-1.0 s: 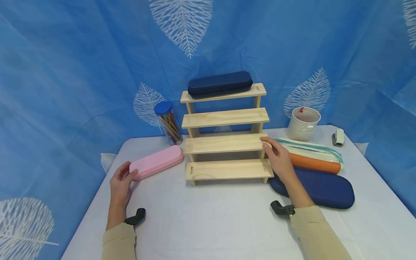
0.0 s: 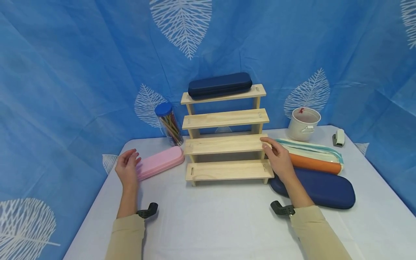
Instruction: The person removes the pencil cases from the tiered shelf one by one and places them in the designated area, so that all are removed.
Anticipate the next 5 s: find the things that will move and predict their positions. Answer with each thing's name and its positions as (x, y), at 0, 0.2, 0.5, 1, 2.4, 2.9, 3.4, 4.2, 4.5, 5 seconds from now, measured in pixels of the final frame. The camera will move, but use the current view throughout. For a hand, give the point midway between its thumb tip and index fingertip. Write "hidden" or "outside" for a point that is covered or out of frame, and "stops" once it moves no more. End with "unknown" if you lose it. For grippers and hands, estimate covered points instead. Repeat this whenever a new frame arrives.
slim navy pencil case: (220, 85) (220, 85) (220, 85) (220, 85) (218, 86) (218, 86) (219, 86) (211, 96) (206, 101) (199, 105)
left hand: (133, 151) (137, 148) (145, 139) (163, 122) (190, 83) (198, 81) (201, 86) (187, 96) (182, 100) (175, 106)

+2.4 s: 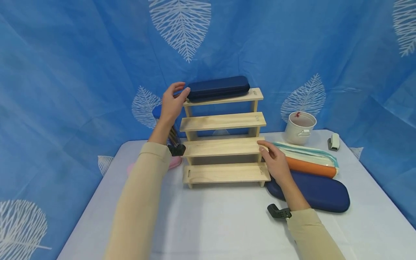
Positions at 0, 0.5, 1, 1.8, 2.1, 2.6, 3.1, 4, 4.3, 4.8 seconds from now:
slim navy pencil case: (216, 89) (216, 88) (218, 89) (209, 99) (204, 104) (197, 108) (192, 116) (183, 135) (179, 142) (178, 154)
left hand: (188, 85) (196, 83) (200, 88) (185, 98) (181, 102) (173, 108) (167, 117) (158, 137) (153, 144) (152, 156)

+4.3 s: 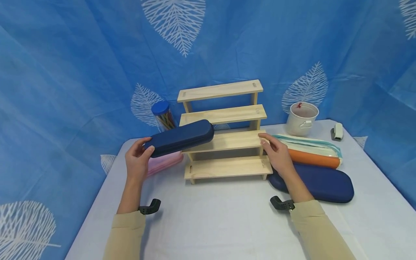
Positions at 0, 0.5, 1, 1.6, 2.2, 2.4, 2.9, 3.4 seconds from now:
slim navy pencil case: (178, 139) (177, 151) (172, 156) (156, 164) (147, 171) (149, 174) (154, 177) hidden
left hand: (152, 142) (152, 154) (146, 160) (130, 171) (121, 179) (124, 182) (130, 186) unknown

